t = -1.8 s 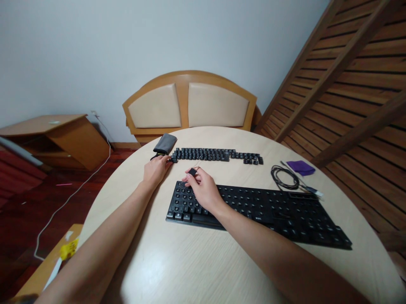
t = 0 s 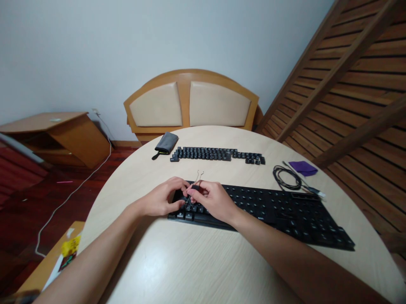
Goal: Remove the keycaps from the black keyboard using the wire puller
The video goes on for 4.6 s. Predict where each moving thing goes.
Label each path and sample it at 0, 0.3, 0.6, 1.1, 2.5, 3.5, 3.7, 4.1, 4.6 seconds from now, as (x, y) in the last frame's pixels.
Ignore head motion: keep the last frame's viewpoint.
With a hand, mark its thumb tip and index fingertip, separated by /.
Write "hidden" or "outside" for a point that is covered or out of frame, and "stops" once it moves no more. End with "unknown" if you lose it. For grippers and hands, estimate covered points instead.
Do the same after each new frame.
wire keycap puller: (194, 187) (190, 195) (189, 198) (193, 190) (204, 177) stops
black keycap: hidden hidden hidden hidden (194, 195) (181, 160) stops
left hand: (183, 203)/(190, 198) (183, 205)/(187, 200) (180, 207)/(187, 203) (186, 212)/(189, 205) (192, 199)/(197, 196) (182, 161)/(183, 159) stops
right hand: (189, 190)/(187, 194) (184, 200)/(183, 202) (183, 205)/(181, 205) (187, 194)/(187, 203) (196, 179)/(196, 190) stops

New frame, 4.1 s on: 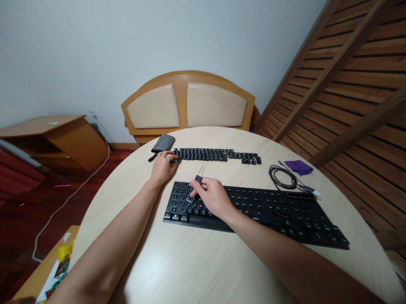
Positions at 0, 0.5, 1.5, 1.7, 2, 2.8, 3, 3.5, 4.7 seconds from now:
wire keycap puller: (199, 179) (198, 180) (196, 182) (193, 185) (191, 190) (191, 197) (196, 191) (190, 195) (211, 170)
left hand: (177, 162)/(179, 158) (176, 163)/(178, 159) (181, 167)/(184, 164) (188, 170)/(191, 166) (194, 181)/(195, 177) (196, 183)/(196, 183) (195, 183)/(195, 184) (195, 183)/(196, 183) (200, 183)/(199, 177)
right hand: (191, 181)/(190, 192) (191, 181)/(190, 193) (188, 185)/(189, 194) (187, 188)/(187, 196) (185, 194)/(189, 199) (186, 203)/(196, 206) (189, 198)/(192, 206) (185, 202)/(194, 206) (203, 169)/(202, 177)

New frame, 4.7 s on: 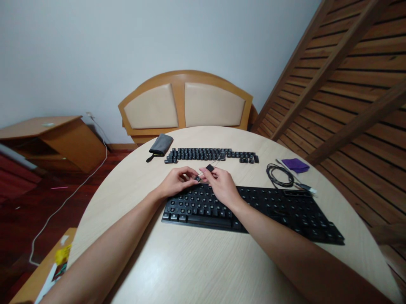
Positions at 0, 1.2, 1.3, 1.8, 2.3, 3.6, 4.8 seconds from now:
wire keycap puller: (209, 169) (212, 166) (211, 167) (209, 169) (208, 169) (202, 178) (193, 199)
black keycap: (198, 178) (182, 160) (181, 160) (179, 161) (179, 161) hidden (179, 161)
left hand: (198, 182)/(198, 177) (183, 161)/(184, 157) (183, 162)/(184, 158) (180, 162)/(180, 160) (180, 162)/(180, 160) (188, 174)/(189, 169) (187, 191)/(190, 192)
right hand: (201, 168)/(200, 176) (203, 167)/(202, 173) (203, 167)/(201, 173) (201, 170)/(200, 178) (201, 170)/(200, 178) (194, 178)/(191, 185) (187, 203)/(194, 208)

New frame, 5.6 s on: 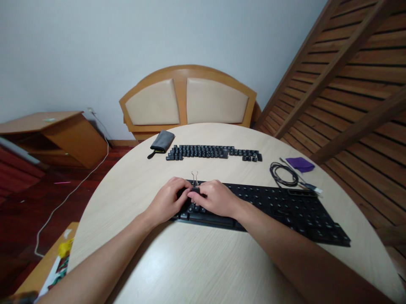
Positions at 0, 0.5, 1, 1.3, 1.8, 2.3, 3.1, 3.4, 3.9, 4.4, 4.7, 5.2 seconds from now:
wire keycap puller: (195, 190) (205, 175) (206, 173) (205, 173) stops
black keycap: hidden (197, 194) (197, 192) (197, 192) (197, 194) (198, 196) (192, 183) (189, 159) (186, 158) stops
left hand: (190, 190)/(192, 193) (194, 196)/(196, 190) (196, 196)/(196, 188) (196, 196)/(199, 190) (196, 197)/(200, 193) (197, 198)/(202, 195) (189, 184)/(193, 180) (188, 161)/(190, 159) (185, 160)/(187, 158) (184, 159)/(186, 157) (183, 160)/(186, 156) (189, 172)/(192, 171)
right hand: (189, 194)/(194, 204) (196, 177)/(197, 189) (198, 174)/(199, 189) (196, 175)/(197, 183) (196, 176)/(197, 185) (194, 176)/(199, 189) (195, 175)/(196, 184) (196, 175)/(195, 183) (195, 176)/(196, 185) (195, 176)/(195, 185) (195, 176)/(195, 184) (198, 177)/(197, 186)

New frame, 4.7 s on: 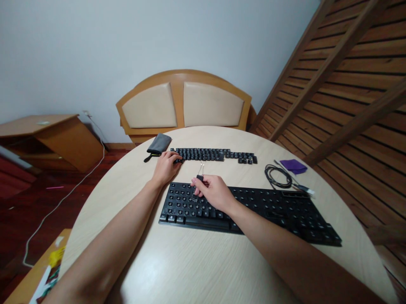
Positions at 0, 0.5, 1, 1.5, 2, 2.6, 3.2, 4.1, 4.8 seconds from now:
wire keycap puller: (200, 178) (199, 178) (206, 191) (206, 195) (204, 198) (204, 199) (205, 189) (211, 183) (213, 182)
left hand: (180, 163)/(183, 159) (185, 175)/(188, 174) (192, 196)/(197, 191) (193, 197)/(197, 199) (193, 198)/(196, 200) (192, 197)/(195, 200) (192, 196)/(195, 200) (199, 204)/(200, 198) (197, 200)/(197, 197)
right hand: (191, 179)/(191, 187) (194, 180)/(193, 189) (199, 193)/(200, 205) (197, 198)/(197, 206) (196, 202)/(196, 209) (195, 202)/(200, 211) (199, 194)/(200, 208) (202, 185)/(201, 198) (205, 182)/(201, 197)

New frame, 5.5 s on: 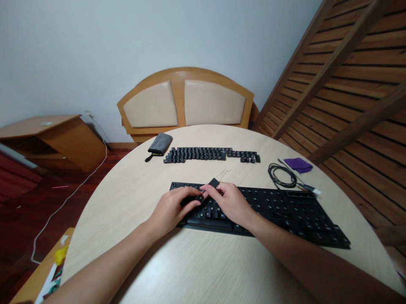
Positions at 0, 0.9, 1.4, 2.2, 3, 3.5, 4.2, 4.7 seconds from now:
wire keycap puller: (214, 183) (212, 183) (212, 183) (213, 183) (212, 184) (216, 183) (215, 194) (212, 198)
black keycap: (200, 198) (202, 203) (195, 171) (186, 161) stops
left hand: (199, 203)/(201, 196) (200, 205)/(206, 201) (193, 174)/(194, 170) (187, 163)/(188, 160) (187, 162)/(188, 158) (201, 186)/(204, 186) (202, 199)/(207, 192) (202, 200)/(207, 192)
right hand: (205, 185)/(202, 196) (203, 187)/(203, 197) (204, 185)/(204, 198) (203, 186)/(204, 200) (204, 186)/(204, 202) (208, 182)/(204, 190) (207, 195)/(206, 203) (205, 199)/(206, 207)

